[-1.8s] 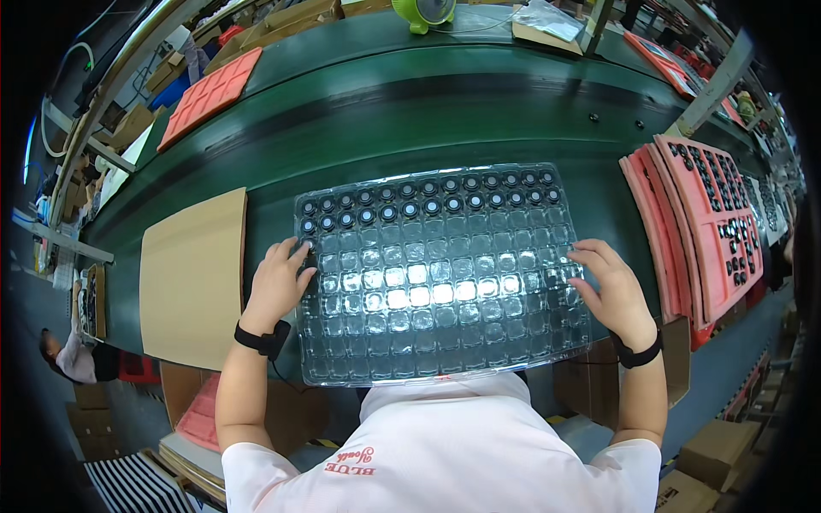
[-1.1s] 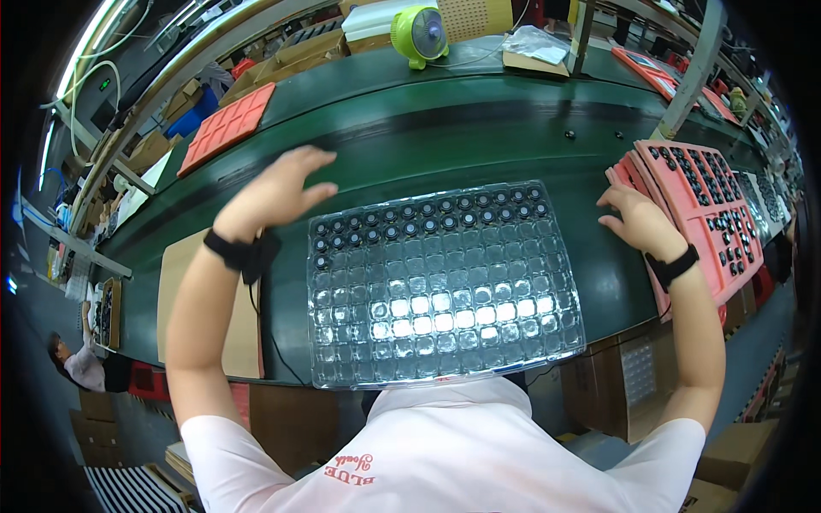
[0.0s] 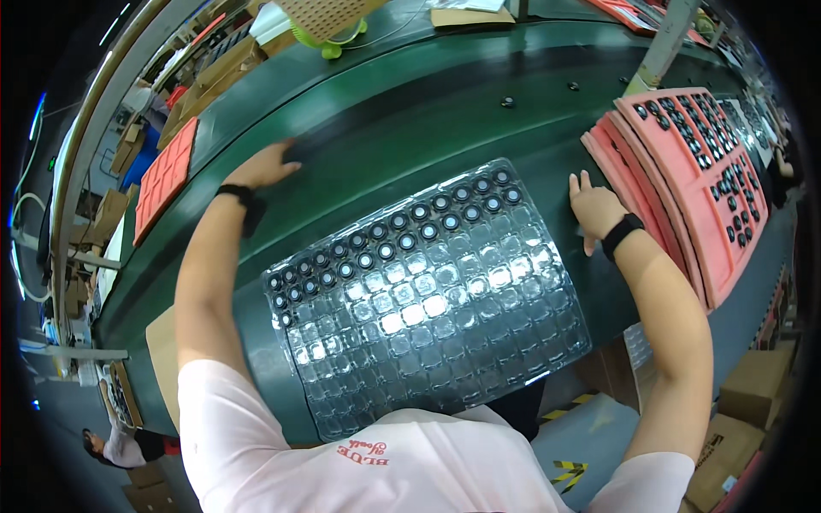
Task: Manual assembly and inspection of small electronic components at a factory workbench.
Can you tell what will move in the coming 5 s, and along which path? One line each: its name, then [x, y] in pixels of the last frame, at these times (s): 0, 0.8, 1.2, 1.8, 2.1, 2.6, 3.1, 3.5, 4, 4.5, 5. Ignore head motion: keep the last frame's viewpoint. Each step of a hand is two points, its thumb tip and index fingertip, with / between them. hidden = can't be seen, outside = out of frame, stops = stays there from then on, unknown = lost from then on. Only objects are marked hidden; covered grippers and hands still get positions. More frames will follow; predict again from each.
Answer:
green desk fan: [326, 31] [326, 31] [326, 31] [326, 31] [326, 31] [326, 31] [316, 28] [299, 29] [322, 36] stops
round black smartwatch body: [508, 103] [508, 103] [508, 103] [508, 103] [508, 103] [508, 103] [508, 103] [508, 103] [508, 103] [470, 78] [284, 351]
left hand: [296, 167]/[297, 140] [99, 340]/[99, 301] [348, 134]/[345, 130] [332, 75]/[332, 67] [335, 84]/[341, 63] [341, 79]/[343, 63] [315, 76]/[308, 73] [297, 76]/[288, 76] [315, 80]/[308, 80] [406, 161]/[416, 141] [254, 302]/[243, 270]
right hand: [596, 254]/[575, 176] [505, 127]/[494, 116] [519, 131]/[508, 131] [534, 135]/[526, 135] [533, 140]/[529, 138] [538, 141]/[534, 136] [540, 139]/[537, 136] [541, 136]/[537, 135] [543, 134]/[539, 138] [540, 134]/[530, 135] [531, 124]/[520, 122]

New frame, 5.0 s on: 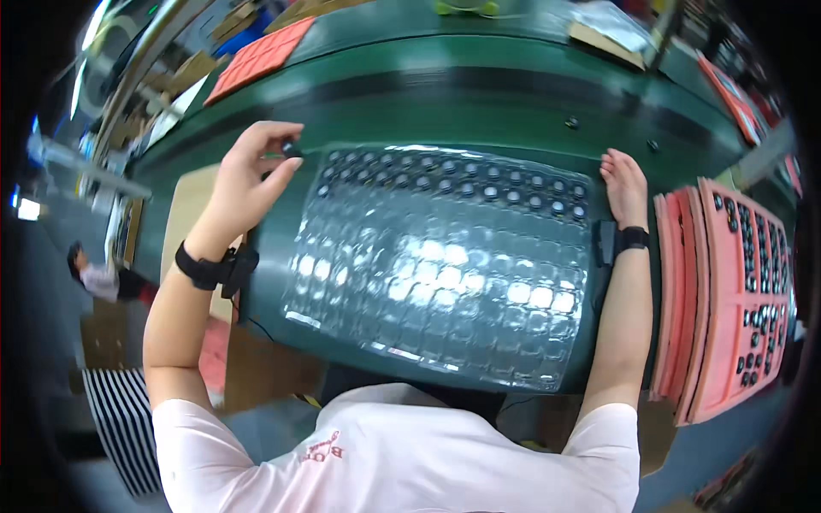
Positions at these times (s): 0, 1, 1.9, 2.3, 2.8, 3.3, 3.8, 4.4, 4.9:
round black smartwatch body: [290, 150] [331, 397] [320, 340] [330, 342] [359, 275] [314, 276] [294, 279] [365, 275] [508, 389]
pale seat pad with yellow tape: hidden hidden hidden hidden [380, 407] [407, 425] [392, 412] hidden hidden
left hand: [291, 164]/[297, 132] [317, 407]/[313, 396] [358, 422]/[359, 417] [394, 429]/[395, 419] [385, 423]/[377, 425] [391, 436]/[390, 440] [385, 428]/[384, 431] [370, 418]/[375, 422] [347, 413]/[354, 418]
right hand: [618, 156]/[609, 149] [343, 417]/[329, 389] [290, 358]/[304, 347] [294, 361]/[312, 343] [312, 294]/[343, 276] [272, 291]/[302, 277] [267, 293]/[290, 280] [353, 285]/[358, 272] [503, 396]/[499, 382]

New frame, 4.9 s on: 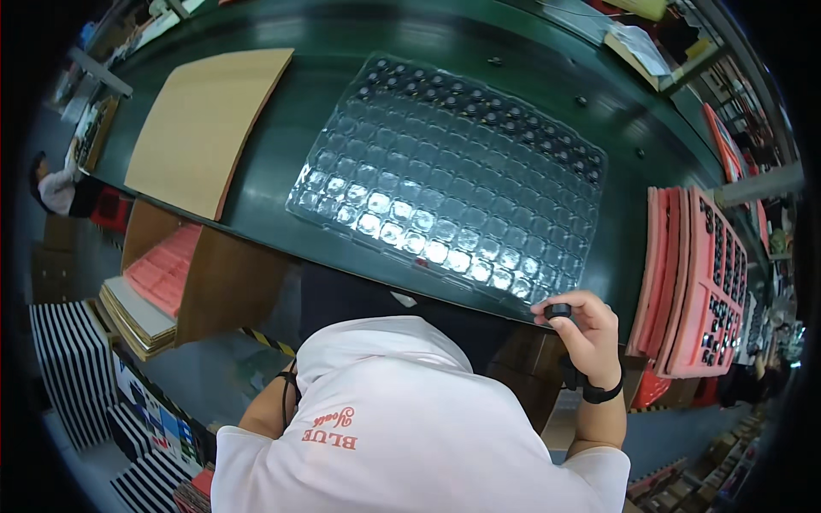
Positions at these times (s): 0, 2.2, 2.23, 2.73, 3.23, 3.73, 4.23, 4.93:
round black smartwatch body: [557, 310] hidden hidden [621, 205] stops
round black smartwatch body: [495, 60] [446, 47] [444, 45] [358, 37] [309, 174] [300, 226] [429, 151] [447, 166]
round black smartwatch body: [581, 100] [529, 82] [531, 83] [634, 160] [618, 251] stops
round black smartwatch body: [640, 153] hidden hidden hidden [618, 235] stops
left hand: [315, 359]/[321, 365] [438, 51]/[448, 45] [439, 49]/[448, 43] [354, 48]/[359, 40] [309, 180]/[306, 168] [306, 229]/[303, 217] [424, 163]/[432, 136] [447, 154]/[456, 135]
right hand: [551, 318]/[549, 304] [533, 88]/[524, 75] [534, 88]/[525, 76] [630, 168]/[632, 149] [608, 257]/[618, 232] [573, 276]/[588, 244] [548, 151]/[539, 128] [460, 145]/[455, 136]

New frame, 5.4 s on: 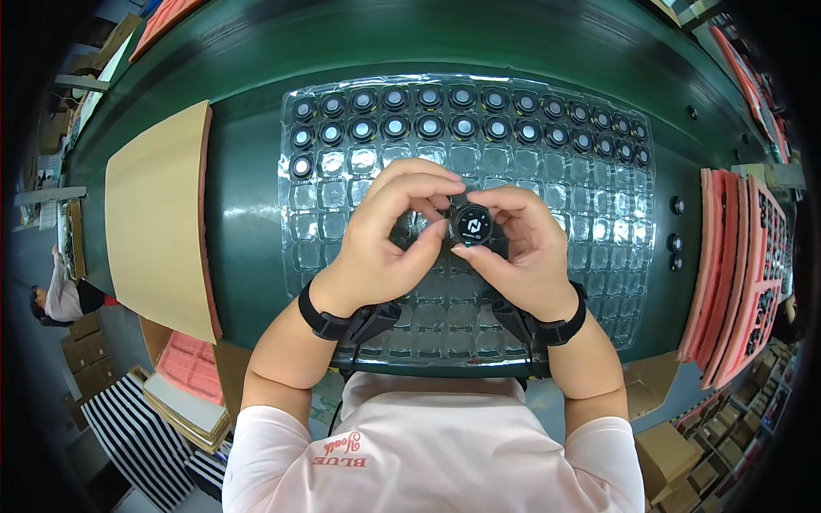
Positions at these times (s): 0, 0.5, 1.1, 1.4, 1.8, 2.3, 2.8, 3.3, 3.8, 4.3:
round black smartwatch body: [471, 224] [469, 228] [464, 230] [471, 231] [470, 238] [455, 256] [456, 247] [332, 166] stops
left hand: [436, 225]/[455, 186] [451, 236]/[458, 209] [456, 244]/[459, 214] [453, 238]/[459, 214] [443, 254]/[466, 221] [439, 266]/[467, 232] [446, 259]/[467, 227] [339, 179]/[331, 150] [323, 182]/[322, 157] [463, 173]/[462, 169]
right hand: [455, 252]/[467, 196] [454, 250]/[468, 200] [463, 241]/[471, 216] [465, 244]/[472, 217] [455, 253]/[458, 224] [447, 262]/[444, 242] [449, 258]/[447, 229] [473, 217]/[467, 189] [471, 214]/[466, 192] [487, 186]/[485, 178]

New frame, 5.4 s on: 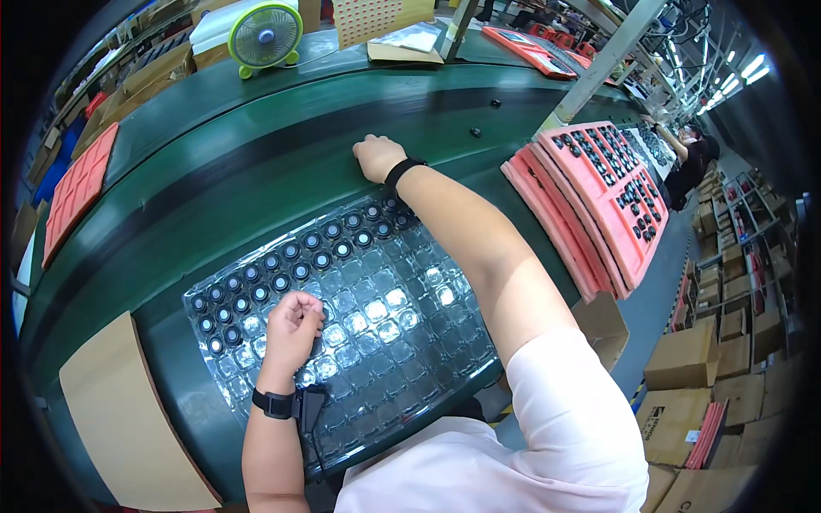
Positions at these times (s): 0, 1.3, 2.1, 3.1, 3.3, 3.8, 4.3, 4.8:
round black smartwatch body: [367, 141] [346, 319] [338, 328] [347, 327] [340, 324] [339, 325] [338, 337] [337, 335]
left hand: [319, 305]/[319, 306] [317, 324]/[315, 319] [349, 346]/[339, 311] [350, 344]/[345, 312] [344, 338]/[339, 308] [333, 333]/[331, 309] [335, 342]/[343, 321] [333, 341]/[343, 320]
right hand: [366, 161]/[363, 156] [349, 328]/[344, 308] [355, 321]/[346, 300] [355, 303]/[353, 323] [348, 315]/[345, 312] [346, 331]/[337, 314] [345, 343]/[332, 329] [344, 341]/[330, 328]

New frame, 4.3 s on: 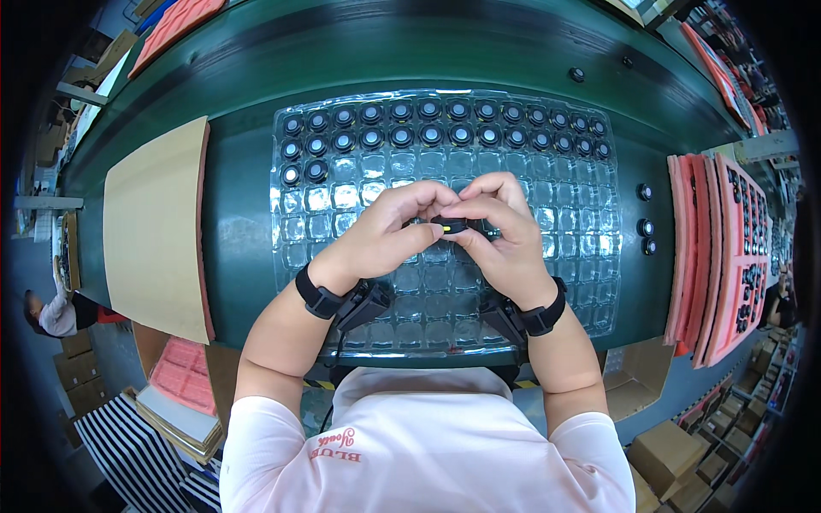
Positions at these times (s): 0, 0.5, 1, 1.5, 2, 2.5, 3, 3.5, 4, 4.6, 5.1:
round black smartwatch body: [449, 226] [448, 223] [413, 174] [340, 169] stops
round black smartwatch body: [576, 74] [576, 74] [576, 74] [576, 74] [576, 74] [576, 74] [576, 74] [576, 74] [576, 74] [576, 74] [414, 13]
round black smartwatch body: [626, 60] [626, 60] [626, 60] [626, 60] [626, 60] [626, 60] [626, 60] [626, 60] [626, 60] [626, 60] [508, 4]
left hand: [437, 230]/[459, 211] [436, 227]/[459, 210] [411, 196]/[413, 163] [338, 185]/[329, 153] [353, 239]/[335, 180] [343, 294]/[328, 228] [342, 318]/[334, 268] [329, 312]/[320, 254] [387, 142]/[383, 100] [419, 40]/[420, 35] [423, 59]/[424, 52]
right hand: [448, 237]/[444, 213] [447, 234]/[442, 211] [456, 211]/[469, 166] [458, 202]/[464, 171] [459, 201]/[461, 173] [437, 190]/[437, 175] [485, 192]/[483, 180] [611, 195]/[610, 177] [638, 160]/[638, 142] [558, 41]/[555, 32] [524, 31]/[512, 25]

